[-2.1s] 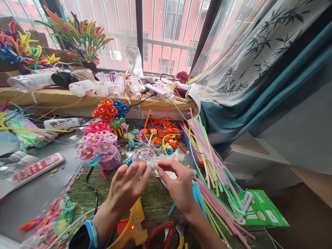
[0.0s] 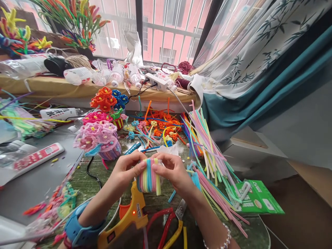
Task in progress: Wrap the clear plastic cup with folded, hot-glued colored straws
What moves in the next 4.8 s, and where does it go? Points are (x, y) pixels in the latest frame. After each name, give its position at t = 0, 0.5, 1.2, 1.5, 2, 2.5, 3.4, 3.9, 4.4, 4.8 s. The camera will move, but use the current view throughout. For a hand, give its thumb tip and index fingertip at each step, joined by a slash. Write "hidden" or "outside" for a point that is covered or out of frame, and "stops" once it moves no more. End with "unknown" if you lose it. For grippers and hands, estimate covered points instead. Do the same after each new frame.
clear plastic cup with pastel straw stripes: (148, 176) (147, 174) (148, 176) (147, 175) (145, 173) (145, 172) (144, 171) (144, 171) (144, 169) (143, 158)
left hand: (150, 162)/(144, 173) (148, 160)/(143, 171) (149, 160)/(144, 171) (149, 159)/(144, 170) (146, 158)/(142, 168) (146, 158)/(142, 168) (146, 157)/(143, 166) (146, 157)/(143, 166) (145, 156)/(142, 165) (136, 150)/(137, 157)
right hand: (152, 167)/(152, 166) (153, 170)/(152, 167) (153, 165)/(158, 175) (148, 180)/(158, 175) (146, 193)/(154, 171) (145, 193)/(149, 167) (144, 189)/(150, 156) (147, 186)/(150, 160) (145, 188)/(149, 155) (153, 167)/(157, 158)

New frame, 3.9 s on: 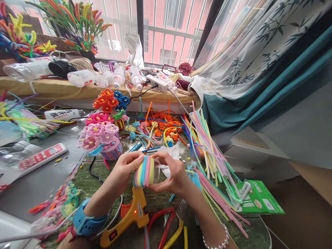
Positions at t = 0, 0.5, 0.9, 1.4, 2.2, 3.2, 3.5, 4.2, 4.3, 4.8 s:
clear plastic cup with pastel straw stripes: (145, 171) (145, 169) (144, 158) (145, 157) (145, 165) (145, 170) (145, 171) (148, 177) stops
left hand: (148, 157)/(144, 166) (146, 156)/(143, 165) (138, 150)/(139, 157) (138, 150)/(139, 156) (141, 154)/(140, 163) (144, 157)/(140, 167) (144, 157)/(140, 168) (151, 163)/(146, 173) (151, 163)/(147, 173) (149, 161)/(145, 170)
right hand: (148, 185)/(151, 159) (146, 187)/(150, 155) (154, 167)/(158, 158) (152, 166)/(156, 164) (150, 177)/(152, 146) (152, 180)/(149, 158) (152, 181)/(149, 159) (154, 165)/(153, 172) (152, 165)/(153, 172) (147, 186)/(154, 172)

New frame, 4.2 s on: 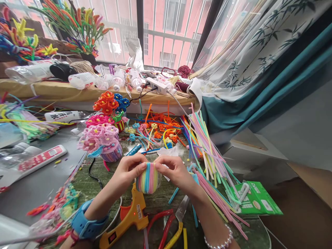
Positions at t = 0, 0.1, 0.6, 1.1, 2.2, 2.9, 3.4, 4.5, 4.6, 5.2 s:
clear plastic cup with pastel straw stripes: (148, 178) (148, 178) (147, 176) (147, 178) (149, 177) (146, 168) (149, 167) (154, 165) (151, 170) (144, 160)
left hand: (151, 164)/(146, 174) (151, 164)/(146, 174) (148, 163)/(145, 171) (150, 165)/(147, 174) (150, 164)/(146, 172) (145, 155)/(144, 162) (151, 162)/(150, 158) (149, 180)/(147, 155) (147, 178)/(148, 162) (137, 167)/(145, 166)
right hand: (153, 166)/(153, 173) (152, 166)/(153, 173) (147, 187)/(154, 173) (150, 167)/(151, 165) (151, 182)/(153, 146) (146, 185)/(147, 154) (153, 177)/(149, 153) (156, 177)/(152, 158) (155, 177)/(150, 163) (201, 204)/(195, 191)

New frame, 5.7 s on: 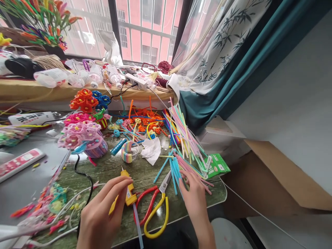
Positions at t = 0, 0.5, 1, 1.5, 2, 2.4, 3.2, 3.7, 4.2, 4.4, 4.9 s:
light blue straw: hidden hidden hidden hidden hidden (178, 161) (149, 191) (142, 191) (131, 201) (133, 201) (151, 214)
left hand: (126, 191)/(132, 185) (140, 196)/(146, 190) (142, 193)/(148, 194) (146, 193)/(152, 193) (151, 189)/(155, 192) (157, 199)/(164, 202) (152, 193)/(152, 189) (136, 194)/(136, 192) (138, 203)/(140, 197) (133, 205)/(136, 200) (146, 207)/(147, 231)
right hand: (184, 179)/(180, 173) (183, 176)/(181, 175) (188, 173)/(186, 177) (182, 175)/(181, 175) (182, 174)/(180, 177) (181, 172)/(179, 182) (149, 196)/(142, 203) (162, 187)/(161, 187) (155, 187)/(155, 186) (160, 185)/(157, 185) (161, 190)/(153, 193)

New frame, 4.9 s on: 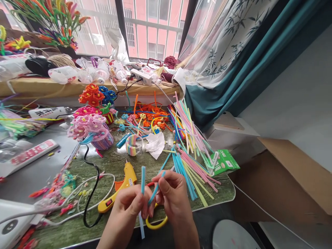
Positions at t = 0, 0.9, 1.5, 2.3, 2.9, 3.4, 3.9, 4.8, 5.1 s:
light blue straw: (149, 203) (152, 193) (153, 192) (154, 181) (156, 179) (155, 180) (155, 179) (150, 166) (140, 139)
left hand: (144, 196)/(145, 219) (152, 199)/(145, 223) (155, 197)/(147, 222) (150, 190)/(147, 181) (146, 190)/(149, 184) (143, 189)/(145, 183) (139, 191)/(143, 186) (136, 174)/(141, 171) (137, 140)/(137, 145)
right hand: (160, 180)/(153, 183) (153, 186)/(148, 189) (152, 184)/(151, 188) (159, 172)/(157, 178) (160, 170)/(158, 177) (161, 171)/(159, 174) (162, 170)/(160, 174) (160, 160)/(158, 163) (146, 138)/(147, 140)

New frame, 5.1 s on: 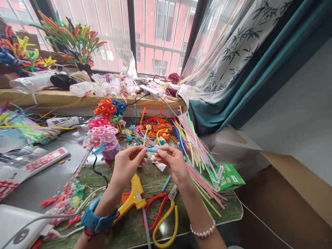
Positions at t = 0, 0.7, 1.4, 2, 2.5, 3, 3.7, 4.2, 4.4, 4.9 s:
left hand: (149, 152)/(148, 155) (145, 151)/(145, 153) (142, 150)/(145, 150) (142, 149)/(144, 149) (145, 152)/(147, 151) (149, 156)/(151, 157) (146, 154)/(147, 155) (145, 153)/(145, 155) (145, 152)/(145, 153) (147, 155)/(146, 155)
right hand: (158, 150)/(158, 151) (147, 151)/(146, 155) (149, 153)/(149, 152) (150, 151)/(151, 151) (147, 152)/(147, 156) (149, 155)/(149, 161) (148, 154)/(147, 157) stops

